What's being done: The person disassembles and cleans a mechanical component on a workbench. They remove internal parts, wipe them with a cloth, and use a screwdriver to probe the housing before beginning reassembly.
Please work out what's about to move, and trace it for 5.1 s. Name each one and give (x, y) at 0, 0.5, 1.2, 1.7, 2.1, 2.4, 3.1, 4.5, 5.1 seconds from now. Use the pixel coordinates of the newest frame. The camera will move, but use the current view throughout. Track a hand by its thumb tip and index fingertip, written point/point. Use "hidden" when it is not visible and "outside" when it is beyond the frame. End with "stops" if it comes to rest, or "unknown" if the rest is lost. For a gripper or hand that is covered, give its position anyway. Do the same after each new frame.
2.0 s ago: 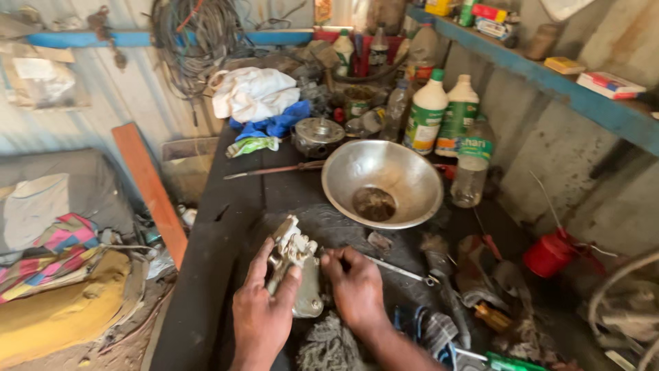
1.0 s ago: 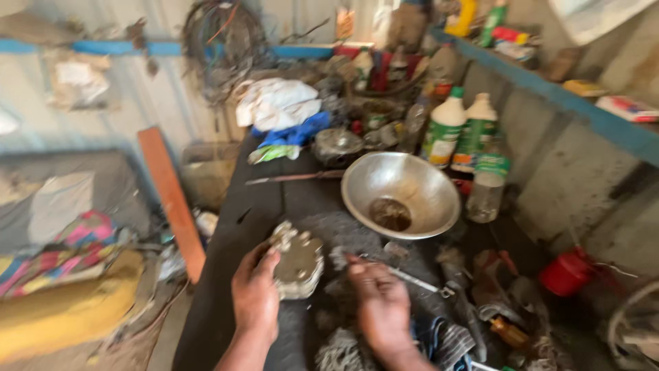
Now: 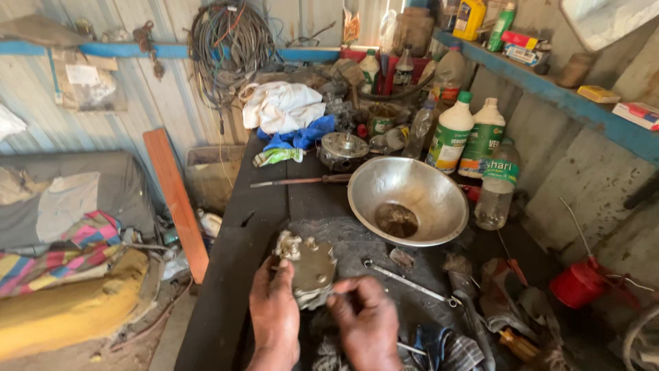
cast metal housing with fittings: (308, 268) (321, 256) (330, 256) (327, 253) (325, 258) (327, 254) (327, 250) (320, 264) (308, 268)
small grey wad of cleaning rag: (332, 299) (328, 293) (340, 291) (353, 278) (345, 288) (347, 303) (346, 278) (359, 271) (341, 277)
left hand: (284, 262)/(282, 254) (316, 264)/(312, 266) (330, 264)/(325, 261) (328, 269)/(325, 266) (324, 265)/(324, 263) (324, 263)/(322, 262) (327, 263)/(325, 258) (311, 271)/(311, 271) (296, 267)/(286, 273)
right hand: (333, 293)/(337, 287) (339, 291)/(350, 287) (350, 289)/(357, 288) (355, 293)/(360, 291) (353, 293)/(353, 294) (357, 295)/(357, 288) (355, 287)/(355, 281) (370, 275)/(371, 275) (344, 285)/(344, 275)

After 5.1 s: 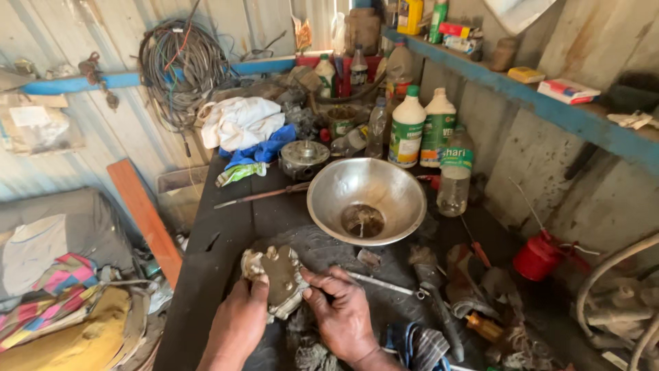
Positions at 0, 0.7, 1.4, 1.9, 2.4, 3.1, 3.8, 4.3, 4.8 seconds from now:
cast metal housing with fittings: (277, 276) (272, 276) (285, 279) (286, 279) (298, 282) (299, 279) (309, 285) (313, 287) (315, 292)
small grey wad of cleaning rag: (306, 280) (314, 288) (300, 274) (302, 275) (360, 264) (326, 282) (325, 283) (327, 262) (325, 262)
left hand: (264, 276)/(257, 284) (294, 283)/(247, 251) (293, 302)/(276, 260) (289, 291)/(281, 264) (294, 297)/(301, 264) (311, 299)/(299, 252) (314, 318)/(308, 271) (320, 325)/(303, 235) (321, 328)/(305, 236)
right hand: (310, 288)/(309, 278) (313, 293)/(312, 289) (312, 290)/(296, 272) (316, 285)/(307, 274) (369, 277)/(363, 264) (334, 303)/(318, 280) (338, 303)/(326, 282) (344, 283)/(325, 269) (349, 265)/(335, 253)

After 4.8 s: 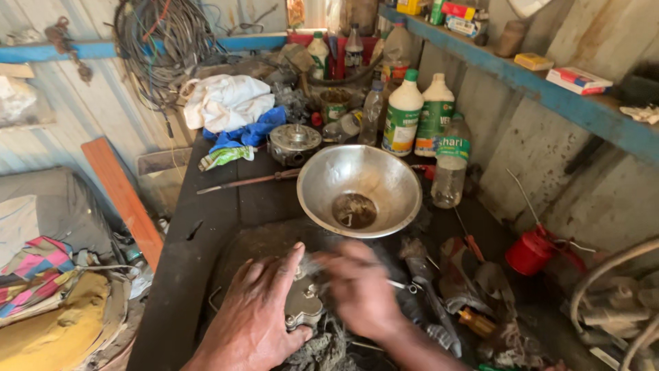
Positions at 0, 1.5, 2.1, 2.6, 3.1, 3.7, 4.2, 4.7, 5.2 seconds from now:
cast metal housing with fittings: (304, 297) (301, 306) (301, 310) (301, 308) (294, 319) (295, 320) (298, 314) (293, 328) (286, 312)
small grey wad of cleaning rag: (314, 264) (310, 270) (308, 269) (301, 269) (302, 284) (304, 282) (312, 299) (299, 285) (291, 282)
left hand: (310, 334)/(293, 238) (311, 335)/(289, 251) (309, 333)/(283, 254) (310, 338)/(280, 253) (291, 291)/(294, 275) (289, 284)/(288, 265) (286, 280)/(283, 278) (289, 299)/(288, 289) (266, 275)/(267, 259)
right hand: (340, 267)/(325, 254) (315, 269)/(322, 269) (311, 261)/(319, 260) (302, 274)/(301, 268) (313, 298)/(298, 286) (310, 288)/(307, 279) (322, 307)/(315, 292) (305, 282)/(303, 274) (310, 294)/(293, 276)

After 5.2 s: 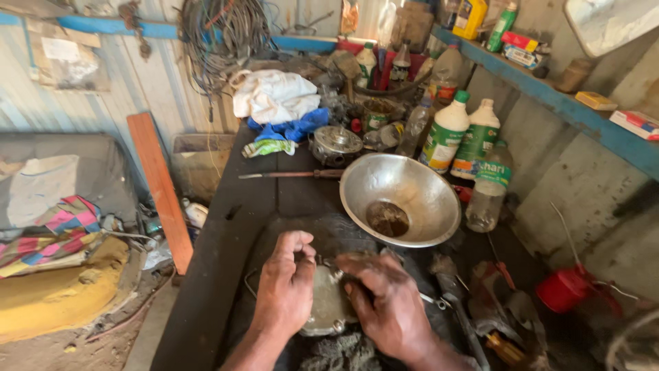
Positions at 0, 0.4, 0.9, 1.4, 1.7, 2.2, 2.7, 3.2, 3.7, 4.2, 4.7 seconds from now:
cast metal housing with fittings: (325, 299) (332, 293) (331, 292) (330, 293) (334, 294) (329, 291) (323, 277) (326, 280) (326, 275) (332, 285) (336, 284)
small grey wad of cleaning rag: (338, 270) (368, 286) (359, 281) (359, 283) (393, 272) (368, 303) (375, 286) (368, 290) (367, 285) (366, 286) (375, 276)
left hand: (311, 260)/(312, 245) (306, 256)/(301, 232) (308, 254)/(304, 231) (308, 259)/(303, 236) (307, 259)/(300, 237) (298, 257)/(295, 239) (320, 297)/(282, 240) (341, 319)/(274, 237) (342, 320)/(282, 234) (346, 324)/(290, 243) (343, 318)/(294, 245)
right hand: (354, 284)/(341, 265) (372, 295)/(372, 284) (337, 320)/(337, 278) (350, 328)/(345, 288) (400, 276)/(393, 263) (370, 310)/(365, 296) (374, 303)/(375, 281) (373, 289)/(374, 284) (370, 290)/(366, 285) (370, 290)/(367, 283) (379, 287)/(375, 282)

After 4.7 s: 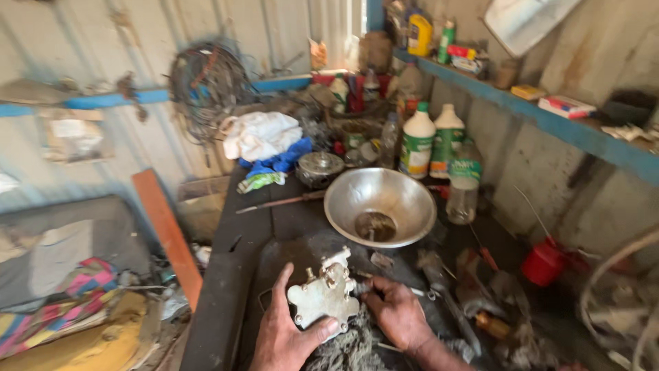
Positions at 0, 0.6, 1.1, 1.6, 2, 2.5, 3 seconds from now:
cast metal housing with fittings: (324, 296) (313, 306) (312, 315) (314, 315) (329, 308) (327, 318) (336, 325)
small grey wad of cleaning rag: (362, 288) (363, 267) (335, 270) (333, 271) (391, 269) (350, 287) (357, 289)
left hand: (331, 325)/(286, 265) (304, 299)/(295, 287) (307, 305)/(299, 287) (307, 301)/(304, 286) (325, 328)/(317, 300) (328, 328)/(326, 295) (330, 338)/(335, 303)
right hand: (366, 297)/(363, 293) (364, 281)/(361, 271) (344, 285)/(329, 272) (339, 281)/(327, 271) (407, 280)/(404, 267) (361, 289)/(360, 284) (368, 295)/(367, 292)

